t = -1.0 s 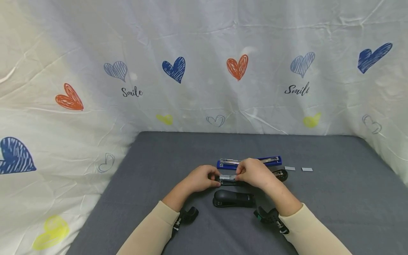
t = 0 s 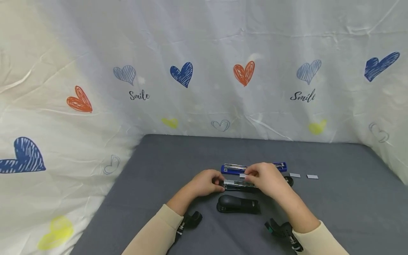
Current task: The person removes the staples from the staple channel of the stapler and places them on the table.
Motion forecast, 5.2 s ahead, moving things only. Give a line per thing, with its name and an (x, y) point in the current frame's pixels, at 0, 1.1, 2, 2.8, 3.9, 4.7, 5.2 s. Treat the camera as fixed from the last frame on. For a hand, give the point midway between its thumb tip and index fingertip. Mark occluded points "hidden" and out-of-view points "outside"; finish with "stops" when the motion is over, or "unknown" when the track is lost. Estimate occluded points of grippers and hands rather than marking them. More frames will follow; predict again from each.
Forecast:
silver staple strip: (244, 176) (289, 166) (299, 180) (295, 190) stops
right hand: (244, 177) (289, 168) (301, 183) (297, 190) (281, 160) (236, 172) (233, 184)

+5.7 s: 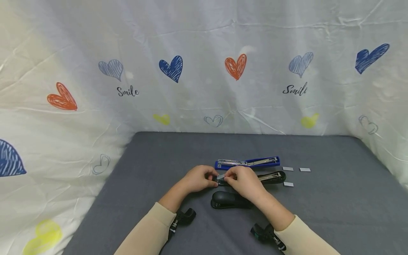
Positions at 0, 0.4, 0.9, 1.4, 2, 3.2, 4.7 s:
silver staple strip: (221, 177) (221, 177) (223, 173) (229, 165) (254, 159) (298, 165) (309, 185)
right hand: (223, 180) (221, 175) (225, 173) (232, 167) (257, 160) (301, 167) (312, 178)

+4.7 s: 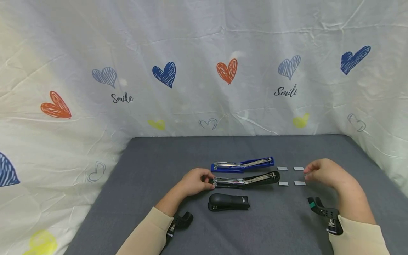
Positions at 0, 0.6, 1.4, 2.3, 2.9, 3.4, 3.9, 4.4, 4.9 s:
black stapler: (228, 203) (228, 203) (228, 203) (221, 203) (221, 201) (222, 200) (230, 205) (237, 206) (243, 205)
left hand: (214, 183) (214, 183) (214, 183) (208, 184) (215, 207) (214, 207) stops
right hand: (305, 176) (292, 160) (248, 172) (219, 201) (216, 202) (216, 196) (228, 193) (250, 195) (272, 200)

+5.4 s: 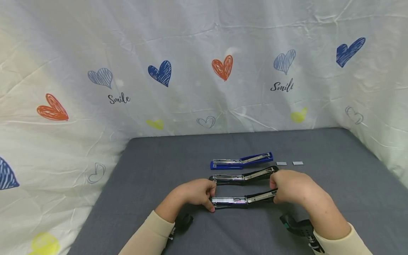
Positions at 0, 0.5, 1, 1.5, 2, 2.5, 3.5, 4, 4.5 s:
black stapler: (242, 202) (242, 202) (234, 203) (230, 203) (227, 203) (227, 204) (243, 202) stops
silver staple strip: (229, 200) (229, 200) (229, 200) (229, 199) (226, 200) (226, 199) (252, 185) (283, 183) (292, 193)
right hand: (273, 196) (251, 193) (236, 205) (232, 207) (228, 202) (226, 198) (255, 185) (284, 184) (295, 194)

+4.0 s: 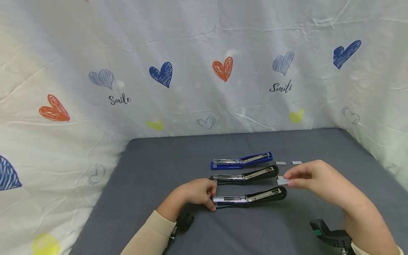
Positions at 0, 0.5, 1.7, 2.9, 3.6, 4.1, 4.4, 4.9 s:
black stapler: (244, 201) (244, 201) (244, 202) (264, 196) (260, 196) (236, 203) (243, 200) (245, 200)
silver staple strip: (283, 181) (292, 192) (289, 201) stops
silver staple strip: (219, 200) (219, 200) (219, 200) (219, 199) (217, 198) (223, 192) (234, 184) (262, 171)
right hand: (284, 183) (295, 193) (283, 175) (221, 205) (215, 197) (223, 192) (236, 185) (263, 174)

